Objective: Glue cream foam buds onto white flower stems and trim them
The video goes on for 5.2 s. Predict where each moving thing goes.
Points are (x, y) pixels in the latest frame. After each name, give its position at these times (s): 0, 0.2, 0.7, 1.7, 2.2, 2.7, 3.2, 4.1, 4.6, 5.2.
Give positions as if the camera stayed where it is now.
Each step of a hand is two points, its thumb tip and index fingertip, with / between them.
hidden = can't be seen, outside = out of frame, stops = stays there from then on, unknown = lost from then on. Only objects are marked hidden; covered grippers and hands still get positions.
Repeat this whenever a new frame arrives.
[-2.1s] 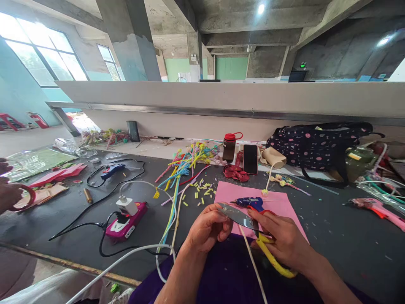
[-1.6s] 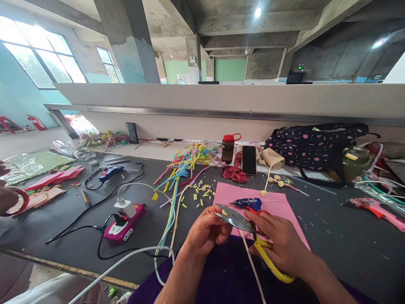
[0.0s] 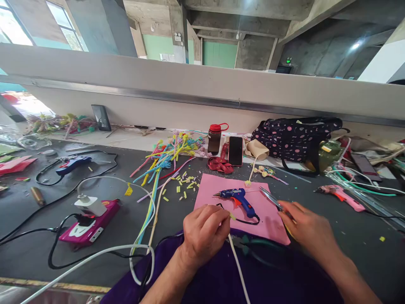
scissors with red and yellow handles: (280, 209) (292, 217) stops
white flower stem: (237, 262) (238, 262) (237, 265) (243, 274) (243, 274) (243, 273) (242, 267) (224, 253) (233, 239) (240, 243)
small cream foam bud: (232, 217) (236, 217) (236, 213) (237, 212) hidden hidden hidden (249, 207) (244, 215) (235, 229)
left hand: (223, 218)/(232, 219) (227, 221)/(234, 222) (231, 219)/(236, 218) (231, 216)/(232, 218) (230, 214)/(230, 217) (234, 217)/(234, 220) (227, 215)/(225, 223) (230, 208)/(228, 214) (235, 200)/(232, 207) (237, 204)/(237, 210)
right hand: (281, 215)/(277, 207) (247, 222)/(241, 219) (236, 215)/(236, 219) (246, 205)/(239, 211) (252, 202)/(251, 210) (239, 216)/(238, 215) (249, 209)/(248, 211) (251, 208)/(249, 210) (245, 216)/(244, 219) (236, 228)/(236, 232)

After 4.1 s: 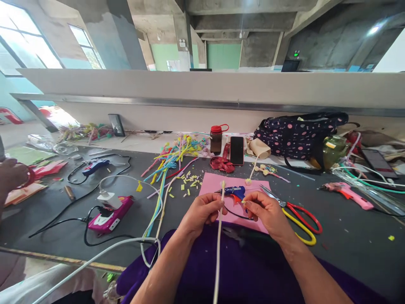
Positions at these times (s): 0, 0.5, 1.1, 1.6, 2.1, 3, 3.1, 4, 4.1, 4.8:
white flower stem: (219, 241) (227, 229) (234, 233) (221, 237) (228, 243) (228, 237) (227, 237) (216, 234) (218, 235) (216, 232)
small cream foam bud: (244, 202) (239, 209) (230, 220) (238, 208) (235, 204) (238, 207) (238, 208) (225, 195) (228, 196) (223, 194)
left hand: (225, 202)/(224, 207) (230, 195)/(228, 201) (232, 198)/(232, 204) (230, 199)/(230, 207) (237, 205)/(236, 214) (236, 205)/(234, 211) (236, 206)/(233, 212) (224, 196)/(223, 202) (225, 197)/(223, 202) (223, 194)/(220, 202)
right hand: (245, 203)/(244, 204) (239, 209)/(239, 212) (230, 219)/(231, 224) (237, 210)/(237, 213) (240, 209)/(239, 210) (241, 207)/(240, 208) (242, 206)/(242, 209) (253, 254)/(250, 237) (259, 259)/(252, 237) (254, 250)/(252, 232)

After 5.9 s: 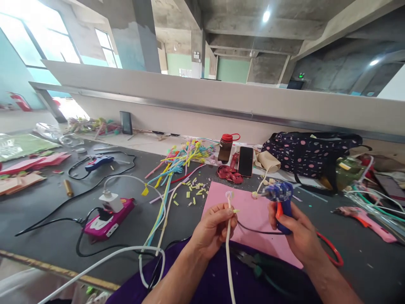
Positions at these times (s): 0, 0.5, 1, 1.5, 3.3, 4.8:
white flower stem: (228, 249) (229, 248) (232, 247) (237, 246) (235, 243) (234, 243)
blue hot glue gun: (281, 196) (296, 203) (286, 216) (279, 220) (272, 222) (265, 222)
right hand: (278, 212)/(272, 204) (285, 218)/(272, 212) (275, 229)/(265, 226) (273, 239)/(264, 226) (268, 238)/(262, 221) (262, 239)/(258, 216)

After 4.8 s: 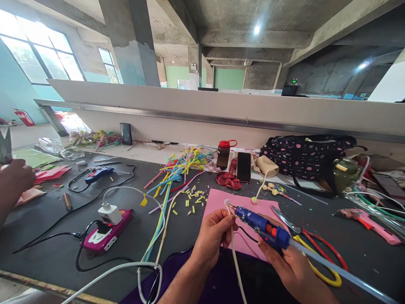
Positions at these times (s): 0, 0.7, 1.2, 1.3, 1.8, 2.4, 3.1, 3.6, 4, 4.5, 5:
white flower stem: (234, 252) (231, 251) (229, 252) (228, 251) (233, 261) (241, 268) (228, 272) (222, 276) (225, 276) (223, 277) (223, 282)
small cream foam bud: (235, 216) (232, 214) (230, 210) (229, 209) (243, 225) (254, 236) (260, 230) (260, 232) (259, 232) (257, 237) (261, 237)
blue hot glue gun: (264, 228) (266, 229) (278, 209) (269, 208) (250, 220) (246, 217) stops
left hand: (235, 214)/(234, 225) (234, 215)/(233, 224) (229, 212)/(228, 221) (228, 211)/(227, 221) (241, 224)/(240, 232) (252, 231)/(251, 242) (253, 243)/(253, 256) (254, 247)/(252, 260) (253, 247)/(252, 260) (252, 248)/(252, 260) (255, 257)/(254, 268)
right hand: (262, 246)/(257, 222) (263, 246)/(258, 227) (275, 218)/(267, 225) (267, 214)/(265, 225) (258, 225)/(256, 220) (261, 238)/(257, 240) (266, 228)/(264, 231) (264, 229)/(264, 233) (263, 231)/(262, 233) (261, 235)/(259, 237) (263, 233)/(262, 236)

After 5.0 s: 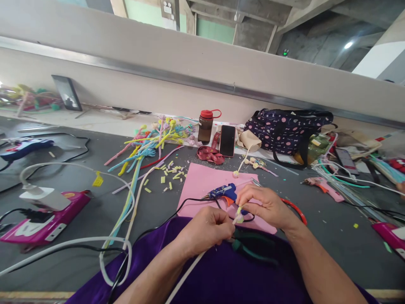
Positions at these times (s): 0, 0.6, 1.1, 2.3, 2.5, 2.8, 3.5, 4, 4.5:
white flower stem: (197, 258) (199, 259) (201, 259) (200, 256) (202, 252) (214, 244) (219, 243) stops
small cream foam bud: (239, 211) (238, 216) (236, 215) (235, 211) (233, 205) (232, 200) (236, 202) stops
left hand: (232, 230)/(230, 240) (231, 231)/(229, 240) (229, 231)/(230, 240) (227, 224)/(228, 235) (227, 218)/(227, 231) (230, 213)/(224, 224) stops
right hand: (242, 207)/(241, 210) (240, 212)/(239, 218) (239, 211)/(238, 216) (242, 207)/(235, 211) (247, 199)/(238, 197) (250, 193)/(242, 190) (241, 205)/(241, 207) (241, 202)/(243, 209) (241, 201)/(244, 209)

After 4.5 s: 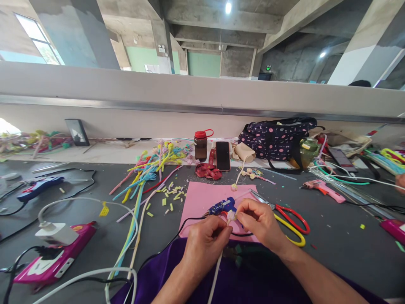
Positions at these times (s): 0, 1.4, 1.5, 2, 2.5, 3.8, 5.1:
scissors with red and yellow handles: (283, 217) (283, 217) (283, 217) (283, 217) (278, 216) (248, 232) (238, 242)
white flower stem: (219, 260) (206, 260) (206, 261) (204, 261) (212, 266) (224, 254) (233, 262)
small cream foam bud: (232, 216) (225, 216) (227, 218) (223, 211) (221, 211) (215, 209) hidden
left hand: (227, 228)/(226, 237) (224, 227)/(223, 240) (225, 229)/(224, 242) (223, 223)/(221, 235) (223, 226)/(217, 235) (222, 223)/(220, 229) (227, 235)/(229, 235)
right hand: (236, 214)/(240, 222) (242, 210)/(235, 206) (243, 212)/(233, 205) (259, 201)/(262, 206) (288, 224)/(279, 210) (247, 246)/(238, 207) (239, 260)/(233, 219)

